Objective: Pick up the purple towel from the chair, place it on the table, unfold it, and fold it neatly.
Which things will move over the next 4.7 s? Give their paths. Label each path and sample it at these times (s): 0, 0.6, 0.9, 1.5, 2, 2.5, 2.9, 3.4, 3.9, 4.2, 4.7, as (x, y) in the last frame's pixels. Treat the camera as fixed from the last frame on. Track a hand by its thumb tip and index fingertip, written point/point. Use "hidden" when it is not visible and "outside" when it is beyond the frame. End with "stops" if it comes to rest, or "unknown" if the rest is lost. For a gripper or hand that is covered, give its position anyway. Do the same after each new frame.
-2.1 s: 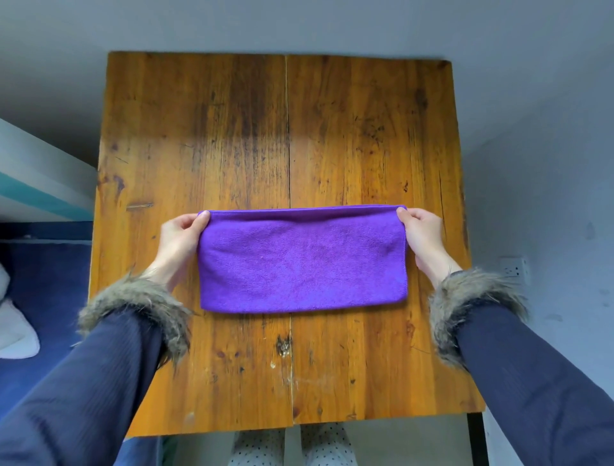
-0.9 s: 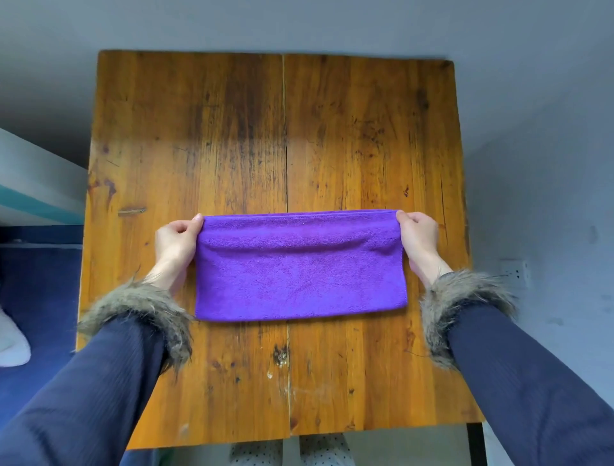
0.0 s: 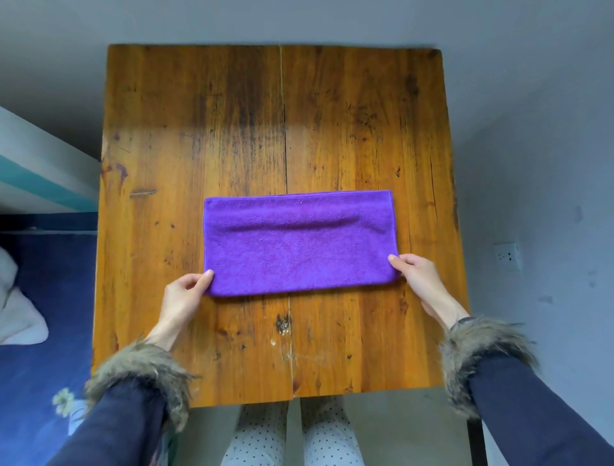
purple towel: (300, 243) (300, 245) (300, 245) (300, 245) (300, 245) (304, 245) (302, 246) (355, 240) stops
left hand: (211, 271)/(214, 280) (226, 262)/(210, 239) (300, 246)/(296, 216) (294, 256)/(291, 226) (202, 257)/(194, 251) (214, 243)/(207, 245) (221, 241)/(216, 236) (353, 218)/(347, 197) (388, 230)/(379, 209) (378, 234)/(387, 219) (355, 249)/(343, 217)
right hand: (389, 255)/(384, 262) (377, 238)/(389, 225) (313, 239)/(321, 212) (308, 248)/(309, 220) (313, 252)/(317, 221) (281, 246)/(286, 216) (281, 266)/(297, 226) (392, 250)/(381, 239) (406, 251)/(394, 245) (399, 227)/(390, 234) (393, 212)/(391, 219)

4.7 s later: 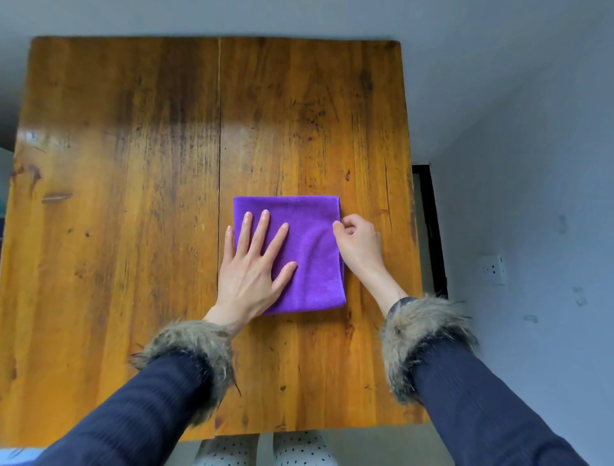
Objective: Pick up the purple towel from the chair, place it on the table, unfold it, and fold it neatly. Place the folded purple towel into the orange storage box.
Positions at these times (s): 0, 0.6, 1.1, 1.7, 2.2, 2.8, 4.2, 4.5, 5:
purple towel: (290, 254) (288, 254) (288, 254) (287, 255) (284, 256) (176, 327) outside outside outside
left hand: (291, 263)/(282, 226) (280, 251)/(279, 219) (276, 234)/(273, 200) (245, 251)/(238, 249) (243, 253)/(239, 255) (118, 342)/(115, 341) outside outside outside
right hand: (337, 221)/(335, 228) (308, 254)/(314, 221) (311, 233)/(319, 199) (325, 242)/(335, 252) (319, 241)/(321, 250) (218, 284)/(220, 274) outside outside outside

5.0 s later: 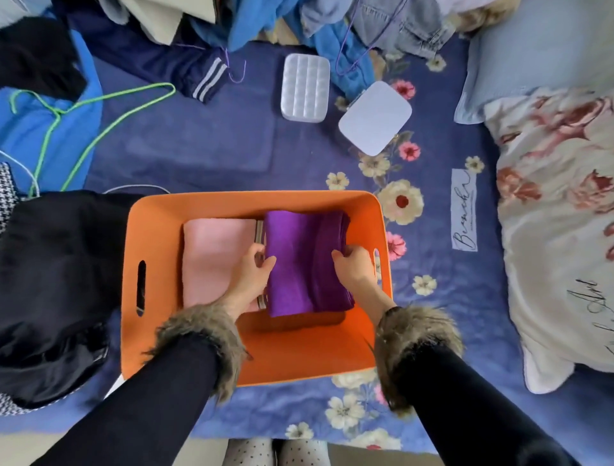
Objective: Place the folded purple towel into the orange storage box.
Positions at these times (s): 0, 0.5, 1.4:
left hand: (272, 257)/(268, 253) (288, 303)/(294, 244) (275, 290)/(257, 241)
right hand: (335, 251)/(335, 257) (326, 282)/(322, 233) (316, 278)/(319, 239)

